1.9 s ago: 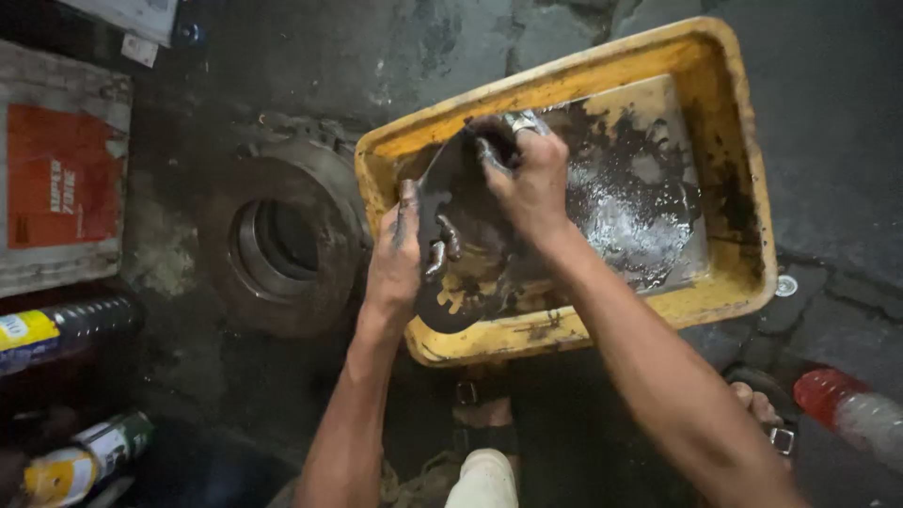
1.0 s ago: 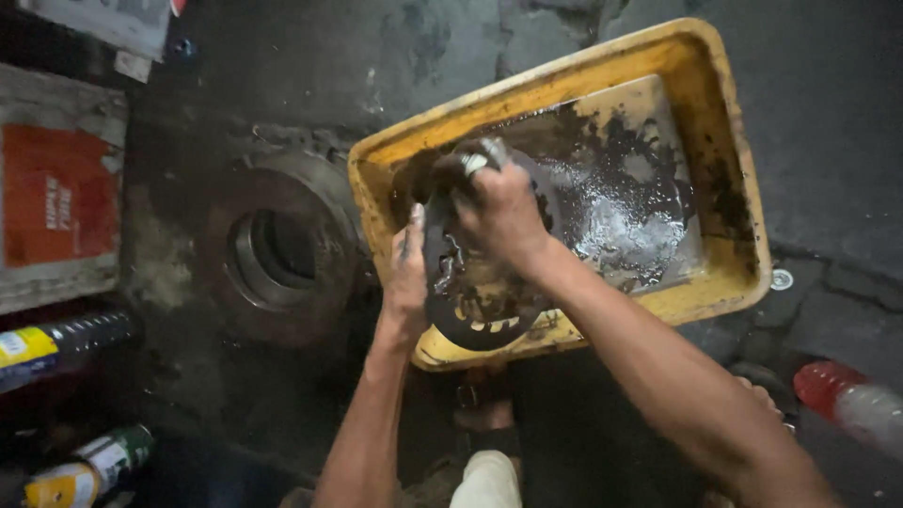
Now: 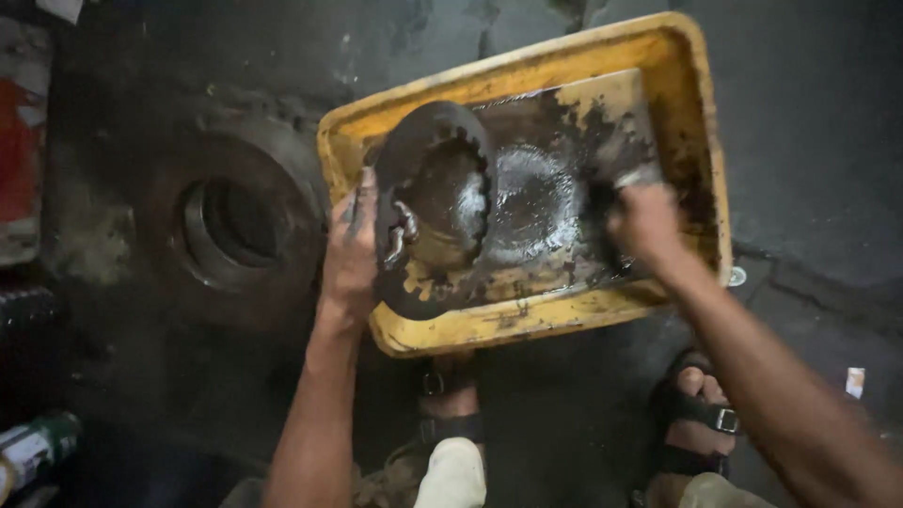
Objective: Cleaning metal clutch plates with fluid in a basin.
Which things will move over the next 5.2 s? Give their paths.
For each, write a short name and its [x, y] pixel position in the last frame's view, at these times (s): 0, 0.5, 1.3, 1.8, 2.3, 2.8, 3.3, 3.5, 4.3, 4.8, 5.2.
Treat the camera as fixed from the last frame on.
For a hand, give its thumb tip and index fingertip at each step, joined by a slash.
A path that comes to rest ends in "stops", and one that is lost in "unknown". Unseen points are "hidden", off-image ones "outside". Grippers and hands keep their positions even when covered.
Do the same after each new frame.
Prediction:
toothed metal clutch plate: [435, 210] [460, 205] [399, 185] [454, 199] [478, 192] [470, 201] [450, 195] [448, 196] [450, 204] [450, 208] [448, 215]
black greasy scrubbing pad: [604, 205] [650, 189] [529, 182] [568, 188] [515, 108] [467, 146] [519, 118] [514, 139] [537, 179] [545, 194] [537, 264]
left hand: [366, 181]/[403, 209] [401, 198]/[413, 179] [362, 204]/[339, 159] [419, 202]/[419, 173] [409, 168]/[416, 162] [398, 175]/[422, 169] [365, 165]/[398, 192] [363, 167]/[387, 193] [368, 190]/[389, 202] [372, 194]/[386, 213] [369, 199]/[389, 205]
right hand: [618, 213]/[616, 203] [646, 203]/[646, 192] [533, 206]/[517, 183] [582, 191]/[579, 170] [503, 106]/[501, 83] [460, 154]/[455, 124] [513, 125]/[516, 116] [516, 144]/[519, 136] [534, 177]/[527, 163] [542, 200]/[550, 196] [533, 261]/[535, 249]

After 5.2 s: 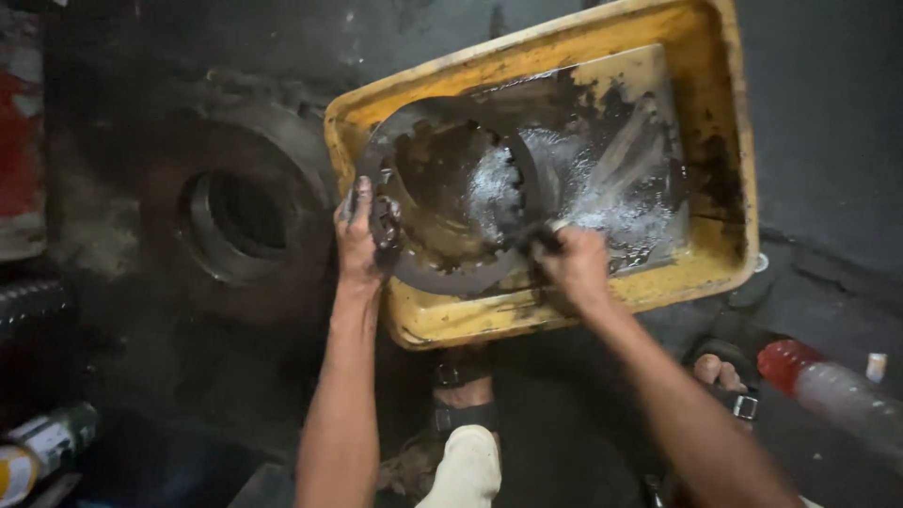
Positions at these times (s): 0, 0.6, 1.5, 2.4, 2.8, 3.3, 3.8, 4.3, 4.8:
toothed metal clutch plate: [450, 195] [462, 186] [469, 189] [487, 195] [480, 203] [470, 209] [501, 213] [508, 221] [489, 233]
black greasy scrubbing pad: [542, 243] [546, 251] [444, 269] [475, 271] [497, 269] [426, 218] [449, 164] [505, 112] [569, 114]
left hand: [365, 180]/[387, 187] [378, 172]/[398, 180] [371, 196]/[409, 174] [411, 220]/[445, 214] [398, 224]/[422, 231] [374, 213]/[436, 212] [420, 218]/[467, 215] [433, 232]/[468, 214] [431, 316]/[428, 244]
right hand: [538, 239]/[540, 227] [543, 257]/[557, 254] [450, 280]/[429, 261] [498, 302]/[482, 292] [525, 305]/[508, 288] [452, 238]/[425, 225] [463, 178]/[454, 161] [487, 137]/[488, 124] [555, 117]/[563, 100]

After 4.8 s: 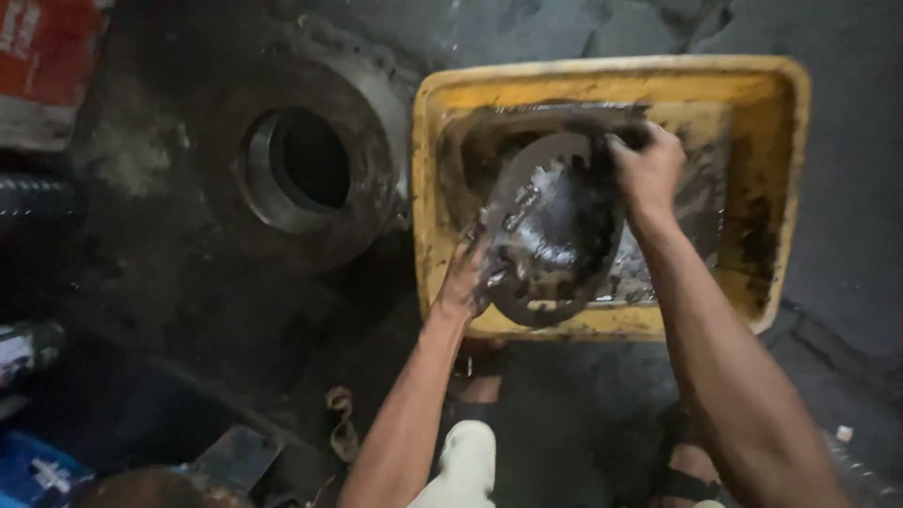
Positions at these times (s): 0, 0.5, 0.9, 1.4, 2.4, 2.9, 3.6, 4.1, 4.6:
toothed metal clutch plate: [553, 229] [592, 238] [597, 230] [543, 171] [533, 189] [527, 177] stops
black greasy scrubbing pad: [624, 138] [777, 172] [771, 153] [695, 186] [601, 245] [598, 248] [629, 201] [649, 133] [669, 140]
left hand: [477, 297]/[488, 227] [635, 319]/[677, 291] [621, 290]/[666, 246] [550, 249]/[590, 226] [463, 157]/[473, 159] [472, 168]/[477, 192] [472, 166]/[477, 185] [474, 172]/[475, 195] [470, 177]/[472, 200]
right hand: [611, 138]/[621, 124] [798, 153]/[790, 136] [784, 171]/[786, 131] [677, 196]/[678, 175] [608, 261]/[596, 241] [598, 260]/[601, 248] [624, 203]/[626, 189] [647, 149]/[648, 139] [673, 169]/[676, 154]

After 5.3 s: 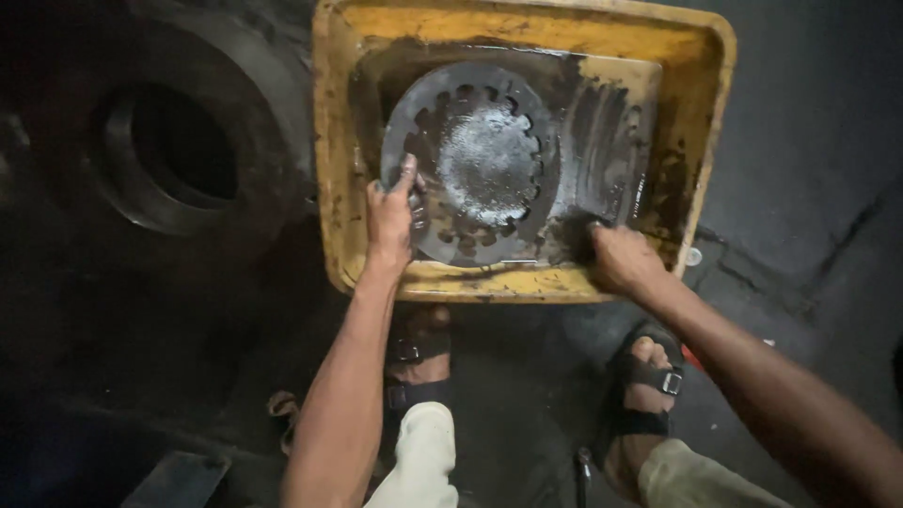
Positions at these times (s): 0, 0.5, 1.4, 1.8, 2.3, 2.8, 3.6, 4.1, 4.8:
black greasy scrubbing pad: [578, 234] [577, 133] [548, 146] [545, 129] [533, 118] [482, 91] [436, 102] [412, 133] [448, 102]
left hand: [409, 157]/[416, 184] [402, 167]/[409, 186] [403, 166]/[412, 189] [407, 164]/[415, 188] [402, 163]/[408, 185] [408, 166]/[414, 189] [407, 165]/[413, 188] [410, 168]/[415, 170] [415, 186]/[416, 166]
right hand: [606, 247]/[604, 237] [586, 132]/[588, 118] [551, 150]/[546, 129] [542, 126]/[536, 105] [532, 129]/[529, 108] [482, 93]/[482, 77] [429, 111]/[425, 89] [414, 145]/[398, 120] [464, 103]/[454, 87]

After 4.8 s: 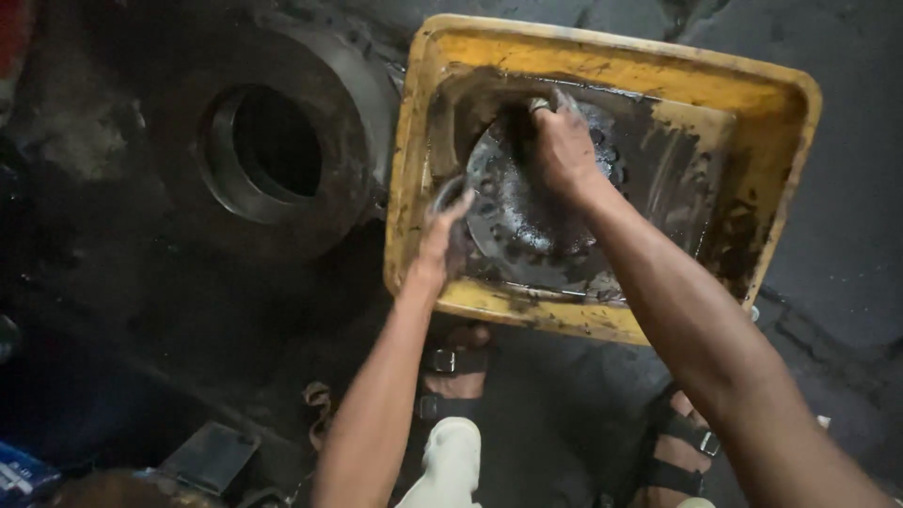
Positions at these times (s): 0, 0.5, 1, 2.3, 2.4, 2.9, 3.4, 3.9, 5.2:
black greasy scrubbing pad: [523, 124] [570, 112] [585, 107] [572, 127] [611, 138] [554, 137] [517, 144] [490, 167] [519, 132]
left hand: [482, 199]/[484, 181] [516, 140]/[518, 134] [492, 225]/[474, 218] [479, 190]/[487, 205] [483, 197]/[469, 198] [481, 199]/[472, 192] [481, 206]/[474, 188] [456, 180]/[466, 184] [446, 184]/[472, 180]
right hand: [539, 128]/[531, 111] [561, 120]/[567, 99] [575, 117]/[583, 101] [566, 125]/[574, 123] [602, 131]/[610, 123] [563, 132]/[562, 130] [513, 145]/[520, 138] [502, 188]/[500, 165] [511, 158]/[508, 142]

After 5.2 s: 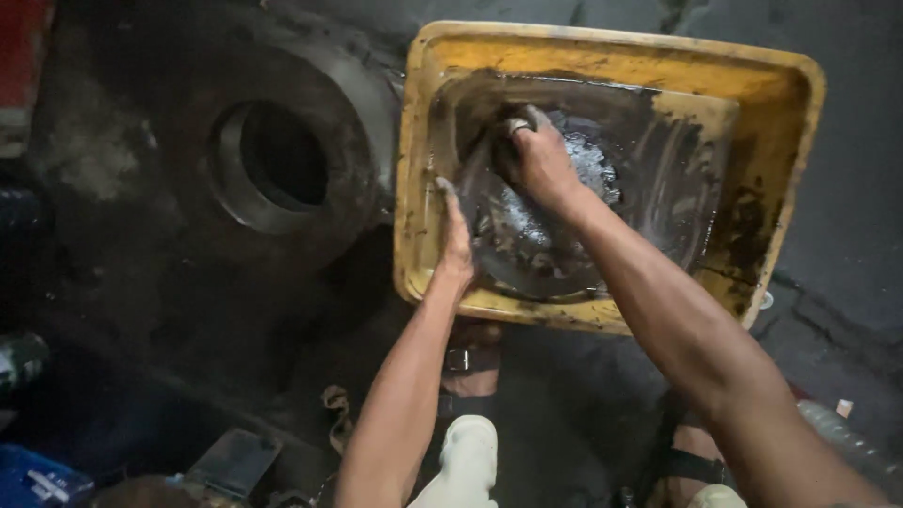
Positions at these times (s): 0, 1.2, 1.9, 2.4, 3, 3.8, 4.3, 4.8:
toothed metal clutch plate: [543, 206] [543, 212] [550, 210] [554, 216] [555, 212] [543, 185] [553, 164] [569, 156]
black greasy scrubbing pad: [508, 144] [497, 162] [542, 127] [633, 218] [635, 250] [674, 254] [685, 227] [685, 203]
left hand: [441, 199]/[466, 192] [455, 187]/[473, 187] [463, 182]/[463, 193] [469, 184]/[477, 189] [469, 179]/[489, 182] [491, 141]/[500, 156] [542, 134]/[534, 121] [569, 153]/[554, 102]
right hand: [502, 169]/[498, 154] [493, 178]/[480, 172] [550, 143]/[550, 116] [643, 223]/[648, 211] [671, 255]/[661, 237] [663, 247]/[659, 227] [676, 191]/[680, 221] [680, 160]/[676, 190]

